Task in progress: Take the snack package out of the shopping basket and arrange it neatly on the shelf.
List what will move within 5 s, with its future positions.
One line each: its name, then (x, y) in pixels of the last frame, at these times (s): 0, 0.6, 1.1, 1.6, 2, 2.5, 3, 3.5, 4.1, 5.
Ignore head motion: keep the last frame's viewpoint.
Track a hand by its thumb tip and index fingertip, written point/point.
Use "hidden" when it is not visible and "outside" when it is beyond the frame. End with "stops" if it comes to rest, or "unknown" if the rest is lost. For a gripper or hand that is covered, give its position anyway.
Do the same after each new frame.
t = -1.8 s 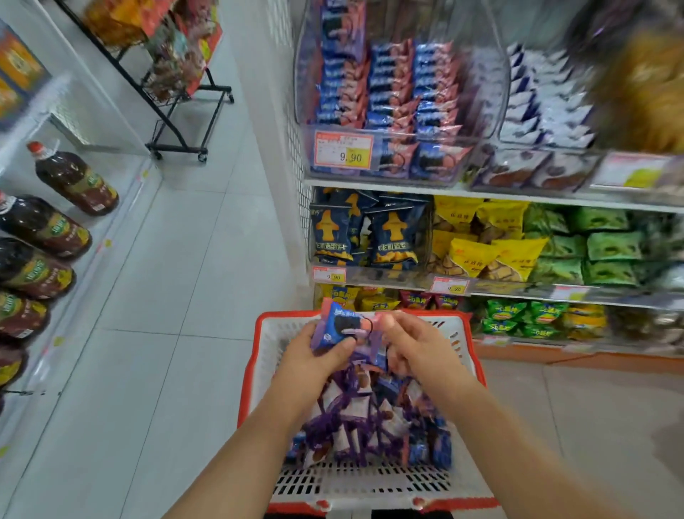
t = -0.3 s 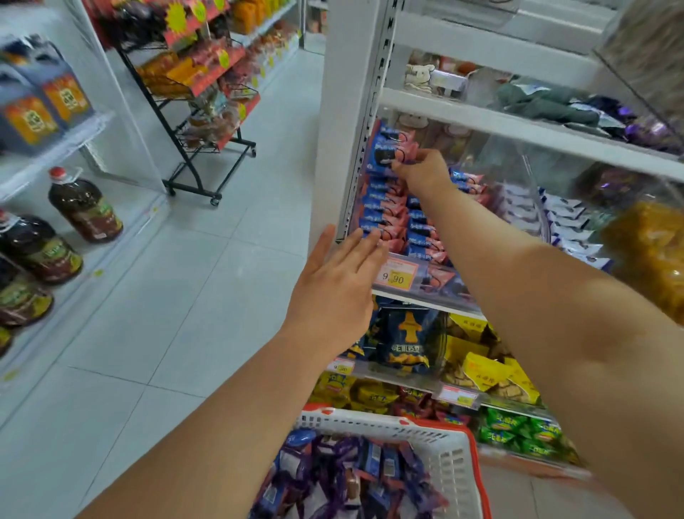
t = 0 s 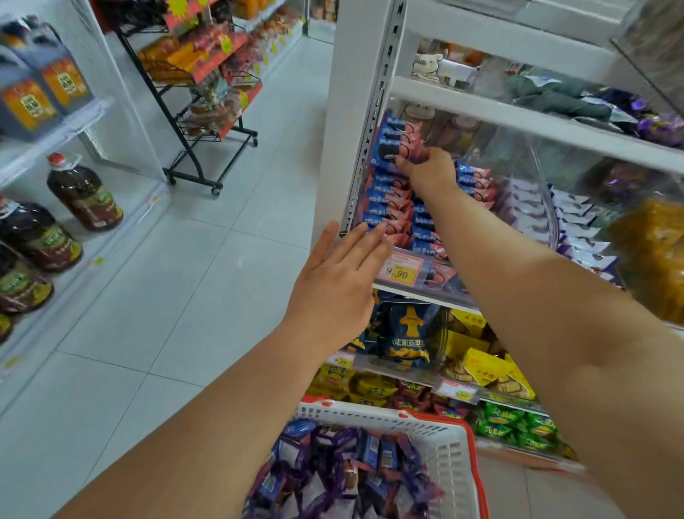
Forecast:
blue and pink snack packet: hidden hidden hidden hidden outside (282, 509) (370, 424) (398, 385) (421, 316) (396, 166)
left hand: (365, 286)/(384, 233) (365, 286)/(385, 232) (377, 286)/(389, 227) (284, 498)/(292, 466) outside/(232, 499) outside/(288, 472) (363, 451)/(376, 432) (393, 389)/(397, 390) (405, 303)/(412, 305) (369, 291)/(380, 236)
right hand: (396, 157)/(404, 161) (404, 163)/(422, 164) (427, 258)/(430, 257) outside outside/(264, 503) (292, 487)/(304, 465) (389, 451)/(391, 426) (431, 412)/(424, 403) (432, 343)/(438, 347) (397, 176)/(417, 174)

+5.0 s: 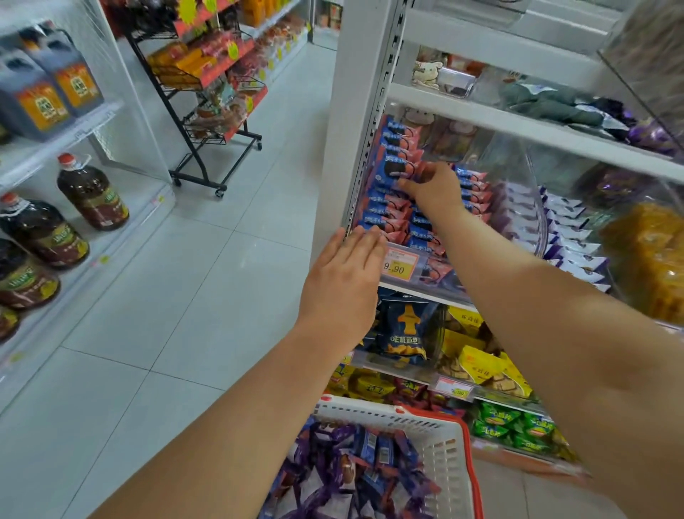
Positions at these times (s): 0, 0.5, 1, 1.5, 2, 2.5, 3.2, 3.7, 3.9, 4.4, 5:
blue and pink snack packet: hidden hidden hidden outside outside (293, 514) (413, 357) (397, 175) (392, 179) stops
left hand: (368, 285)/(378, 233) (372, 275)/(384, 221) (369, 279)/(384, 224) (308, 454)/(310, 415) outside/(219, 486) (268, 491)/(268, 468) (378, 358)/(380, 332) (371, 286)/(379, 226) (369, 283)/(379, 224) (372, 285)/(379, 223) (368, 311)/(372, 252)
right hand: (396, 177)/(416, 176) (398, 178)/(416, 172) (426, 216)/(440, 201) (343, 492)/(344, 481) outside (293, 516)/(307, 460) (411, 353)/(421, 355) (399, 180)/(417, 178) (393, 183)/(410, 178) (392, 185)/(414, 179) (389, 301)/(393, 296)

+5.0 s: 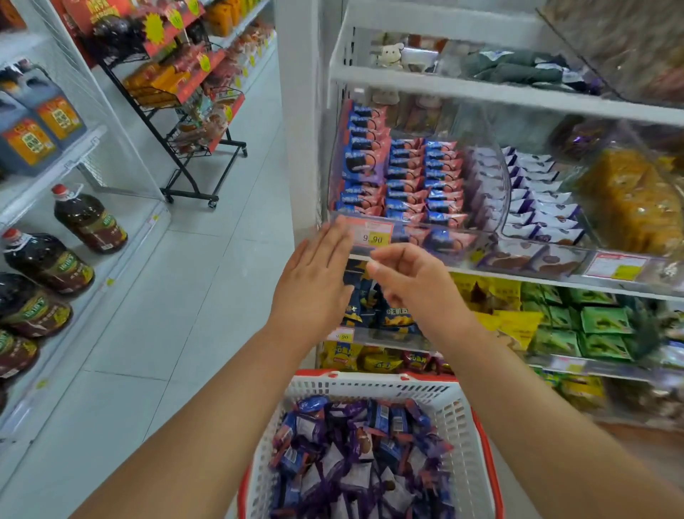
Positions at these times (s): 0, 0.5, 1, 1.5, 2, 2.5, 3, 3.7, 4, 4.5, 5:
blue and pink snack packet: hidden (292, 456) (285, 460) (316, 428) (367, 359) (402, 183) (361, 168) stops
left hand: (354, 280)/(349, 224) (273, 481)/(279, 467) (251, 475)/(253, 459) (299, 421)/(312, 424) (356, 364)/(356, 354) (370, 248)/(358, 203) (358, 252)/(354, 198) (357, 252)/(356, 198) (355, 259)/(354, 201) (279, 439)/(266, 395) (245, 483)/(228, 441)
right hand: (367, 264)/(370, 259) (327, 471)/(331, 467) (269, 486)/(284, 458) (329, 428)/(314, 402) (378, 367)/(387, 353) (397, 199)/(412, 185) (358, 177)/(378, 167) (373, 180)/(396, 166) (378, 250)/(385, 236) (331, 457)/(335, 458) outside/(283, 466)

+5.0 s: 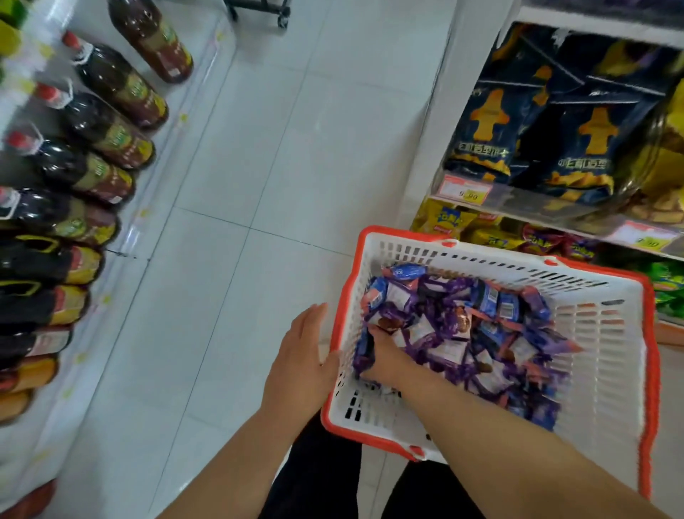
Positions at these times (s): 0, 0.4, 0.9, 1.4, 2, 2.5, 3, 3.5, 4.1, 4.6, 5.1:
blue and pink snack packet: (364, 351) (376, 327) (448, 274) (614, 228) outside outside outside outside stops
left hand: (340, 342)/(321, 298) (337, 342)/(315, 300) (441, 290)/(436, 269) (583, 262)/(574, 183) (674, 78)/outside outside outside (633, 22)/outside (457, 248)/(455, 220) (356, 328)/(352, 303) (332, 324)/(329, 304)
right hand: (356, 374)/(368, 327) (371, 337)/(378, 325) (451, 294)/(446, 275) (634, 208)/(637, 222) outside outside outside outside (523, 262)/(530, 264) (381, 325)/(372, 296) (364, 314)/(373, 293)

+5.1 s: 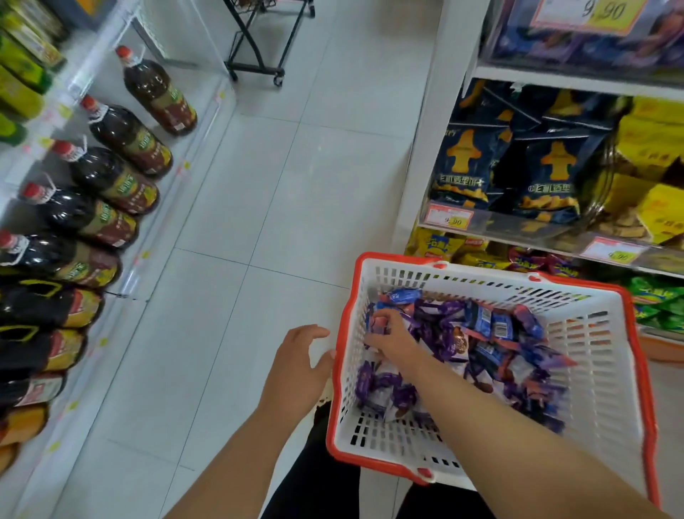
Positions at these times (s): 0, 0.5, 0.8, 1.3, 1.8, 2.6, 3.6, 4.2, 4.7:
blue and pink snack packet: (378, 321) (510, 312) (586, 253) outside outside outside hidden hidden outside
blue and pink snack packet: hidden hidden hidden hidden hidden hidden hidden (397, 317) (437, 312)
left hand: (333, 345)/(330, 327) (466, 298)/(471, 300) (528, 246)/(535, 243) (614, 18)/outside (593, 6)/outside outside (386, 323)/(389, 308) (351, 327)/(355, 315) (439, 312)/(424, 288)
right hand: (363, 338)/(370, 317) (503, 340)/(494, 278) (564, 267)/(574, 272) outside outside outside (432, 337)/(431, 332) (388, 321)/(394, 329) (452, 319)/(445, 319)

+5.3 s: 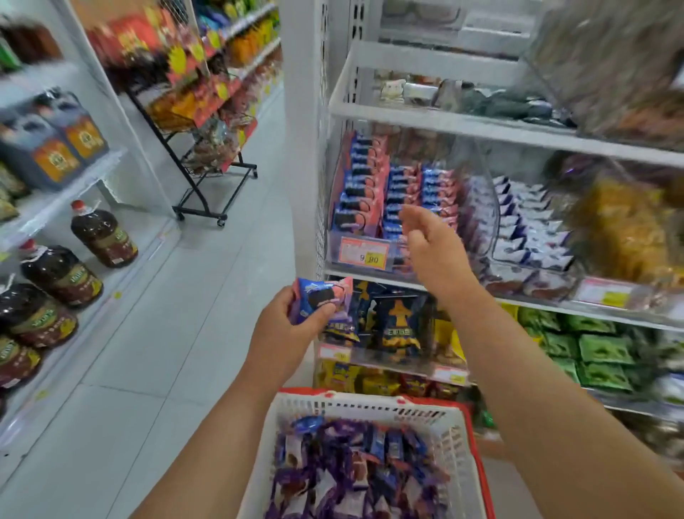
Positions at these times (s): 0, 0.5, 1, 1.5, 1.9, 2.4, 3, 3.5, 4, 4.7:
blue and pink snack packet: (353, 222) (353, 222) (356, 214) (359, 207) (362, 202) stops
blue and pink snack packet: (323, 300) (336, 250) (365, 216) (373, 217) (375, 219) (374, 224) (371, 217) stops
left hand: (332, 306)/(328, 295) (348, 250)/(335, 238) (344, 236)/(353, 201) (352, 229)/(359, 203) (356, 225)/(361, 207) (367, 234)/(362, 185) (379, 250)/(366, 198) (380, 258)/(365, 196) (378, 261)/(362, 196) (376, 262)/(360, 198)
right hand: (414, 230)/(402, 208) (345, 242)/(346, 231) (361, 217)/(366, 208) (382, 222)/(377, 226) (385, 207)/(380, 207) (388, 205)/(381, 208) (393, 202)/(391, 187) (374, 201)/(375, 201) (384, 197)/(380, 190) (393, 193)/(380, 177)

